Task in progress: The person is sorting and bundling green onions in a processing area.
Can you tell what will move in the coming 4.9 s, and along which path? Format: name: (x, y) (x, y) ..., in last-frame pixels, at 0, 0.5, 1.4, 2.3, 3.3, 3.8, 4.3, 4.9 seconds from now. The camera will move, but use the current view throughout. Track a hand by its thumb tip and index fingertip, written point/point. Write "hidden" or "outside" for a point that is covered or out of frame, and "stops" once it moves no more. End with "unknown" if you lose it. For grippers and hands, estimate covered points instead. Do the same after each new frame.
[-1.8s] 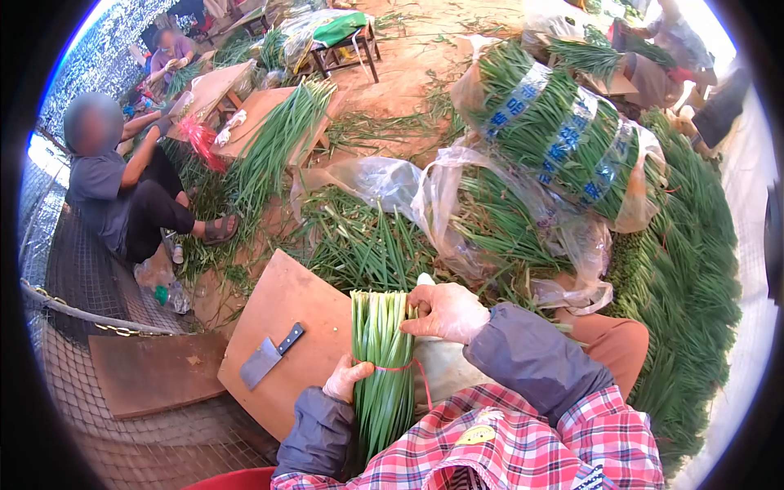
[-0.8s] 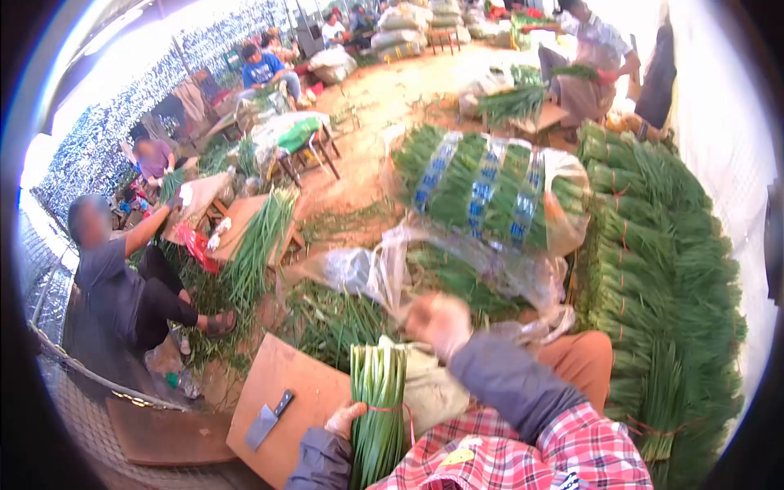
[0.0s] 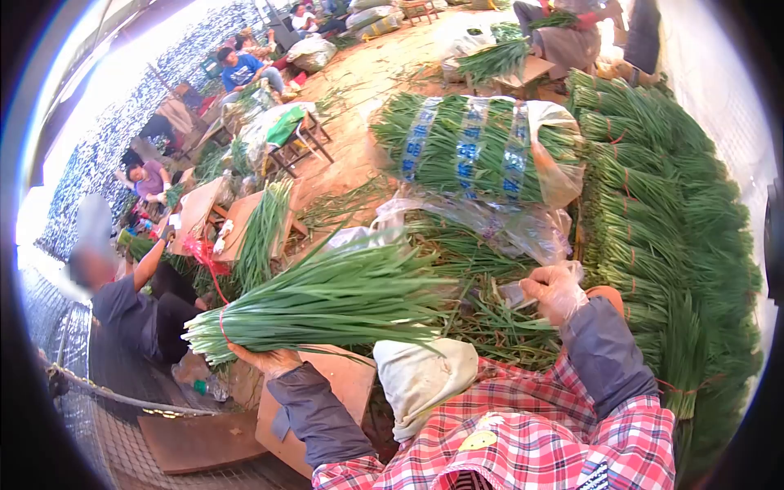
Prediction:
green onion bundle tied with red string: (312, 306) (361, 293) (367, 300) (354, 298) (362, 297) (361, 304) (567, 204) (697, 315)
left hand: (231, 346)/(229, 315) (268, 323)/(268, 298) (288, 332)/(274, 323) (275, 343)/(279, 320) (280, 342)/(284, 319) (268, 327)/(273, 309) (560, 264)/(524, 180) (488, 266)/(482, 237)
right hand: (525, 287)/(524, 290) (549, 259)/(542, 250) (452, 267)/(446, 255) (465, 250)/(457, 221) (463, 277)/(452, 252) (481, 315)/(492, 229) (571, 283)/(555, 197) (705, 343)/(699, 329)

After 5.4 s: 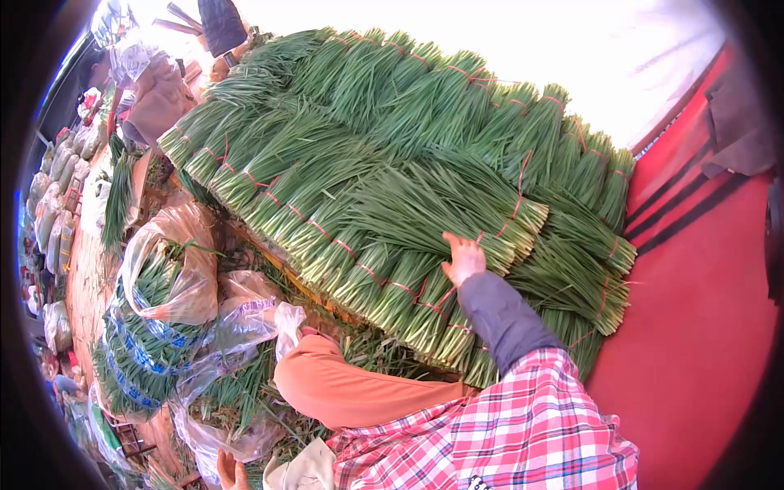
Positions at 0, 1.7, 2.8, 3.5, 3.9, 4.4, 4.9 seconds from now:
left hand: (237, 462)/(224, 451) outside outside outside outside outside outside
right hand: (443, 264)/(449, 234) (315, 303)/(314, 310) (276, 460)/(270, 454) (273, 480)/(268, 477) (275, 465)/(271, 461) (247, 430)/(244, 426) (209, 400)/(192, 383)

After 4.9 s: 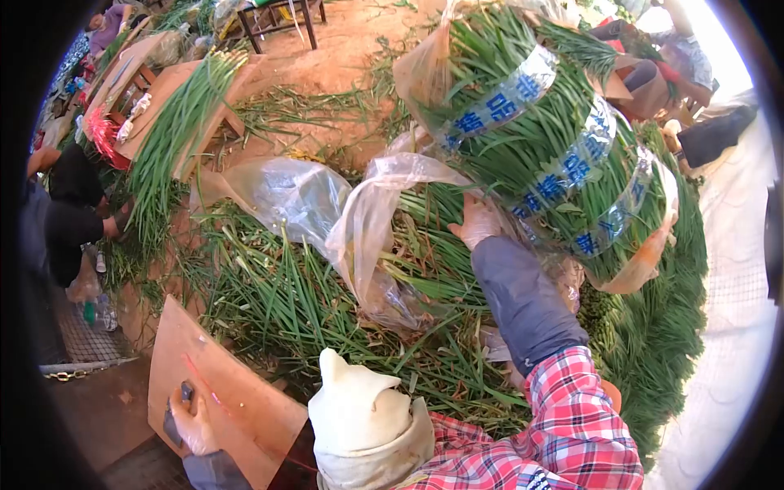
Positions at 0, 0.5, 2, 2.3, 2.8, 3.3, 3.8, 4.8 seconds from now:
large onion bale with blue-lettered tape: (545, 147) (545, 147) (545, 147) (554, 154) (563, 138) (571, 135) (567, 134) (568, 98)
clear plastic bag of loose onions: (423, 239) (426, 239) (447, 225) (447, 225) (467, 215) (483, 208) (488, 218) (475, 224)
left hand: (196, 396)/(179, 384) (420, 209)/(414, 176) (440, 221)/(431, 217) (466, 253)/(466, 237) (467, 170)/(468, 160) (496, 154)/(493, 136) (493, 150)/(490, 145) (485, 181)/(475, 178)
right hand: (451, 228)/(469, 195) (452, 217)/(472, 193) (513, 269)/(500, 246) (548, 229)/(542, 198) (595, 154)/(592, 112) (602, 142)/(600, 104) (604, 139)/(602, 102) (591, 163)/(587, 127)

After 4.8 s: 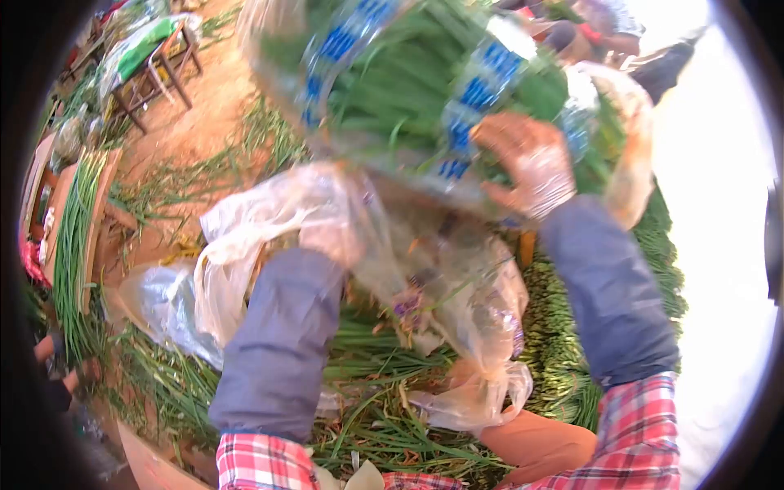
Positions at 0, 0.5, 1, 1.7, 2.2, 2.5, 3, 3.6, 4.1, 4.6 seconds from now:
large onion bale with blue-lettered tape: (453, 92) (439, 159) (450, 103) (450, 95) (433, 149) (423, 179) (427, 186) stops
clear plastic bag of loose onions: (374, 282) (305, 296) stops
left hand: (359, 241)/(349, 238) (361, 349)/(348, 328) (275, 123)/(234, 68) (286, 334)/(278, 291) (249, 395)/(201, 355) (209, 329)/(160, 282) (273, 425)/(261, 403) (299, 459)/(288, 428) (305, 463)/(301, 434) (311, 456)/(307, 428)
right hand: (497, 183)/(477, 133) (463, 279)/(433, 262) (499, 218)/(474, 176) (505, 185)/(480, 139) (469, 281)/(443, 251) (455, 318)/(428, 299) (353, 439)/(317, 407) (302, 366)/(261, 301) (303, 344)/(267, 289) (298, 325)/(263, 273)

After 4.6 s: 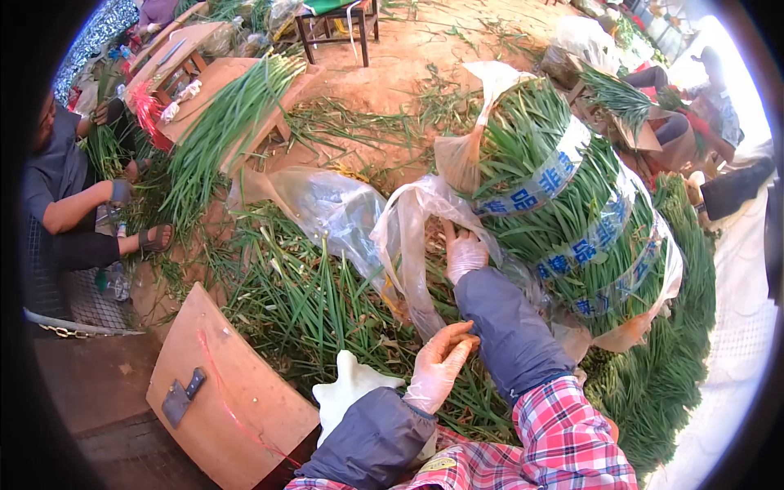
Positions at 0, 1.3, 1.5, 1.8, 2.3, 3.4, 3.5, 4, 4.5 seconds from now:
bunch of untrimmed green onions: hidden (492, 291) (500, 307) (576, 382) (667, 454) outside outside (474, 466) outside
left hand: (467, 343)/(468, 323) (479, 261)/(471, 251) (477, 256)/(467, 251) (430, 226)/(435, 226) (401, 301)/(385, 269) (473, 466)/(500, 456) (482, 475)/(506, 460) (470, 451)/(484, 456) outside
right hand: (449, 265)/(448, 214) (482, 311)/(498, 262) (495, 322)/(505, 275) (615, 370)/(605, 335) unknown

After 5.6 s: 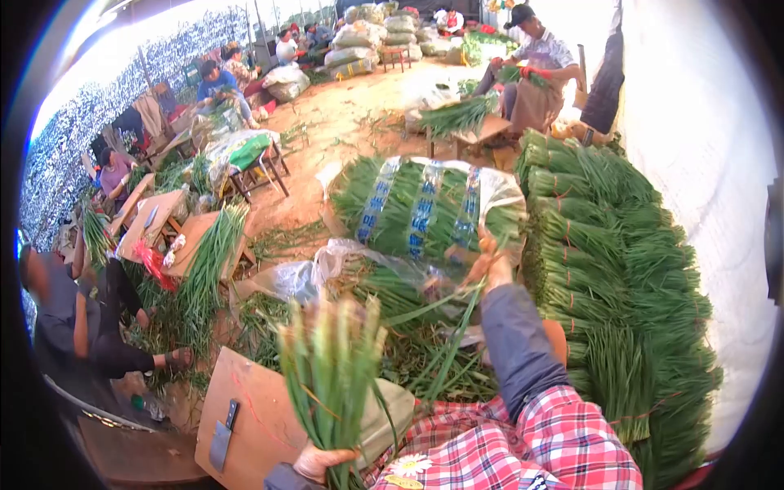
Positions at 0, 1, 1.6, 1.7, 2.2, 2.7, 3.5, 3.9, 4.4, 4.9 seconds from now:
bunch of untrimmed green onions: (331, 386) (333, 368) (369, 362) (369, 366) (337, 372) (340, 388) (331, 385) (349, 384) (342, 391) (345, 397)
left hand: (353, 455)/(350, 429) (364, 422)/(365, 409) (400, 422)/(355, 384) (403, 430)/(369, 390) (360, 433)/(358, 412) (348, 448)/(344, 419) (338, 442)/(322, 415) (342, 442)/(330, 414) (336, 448)/(327, 419) (331, 452)/(322, 430)
right hand: (488, 241)/(479, 244) (449, 329)/(460, 316) (379, 364)/(362, 356) (381, 373)/(361, 367) (419, 324)/(428, 300) (385, 356)/(379, 350) (354, 365)/(358, 365) (396, 326)/(394, 333) (353, 399)/(332, 357) (441, 309)/(446, 305)

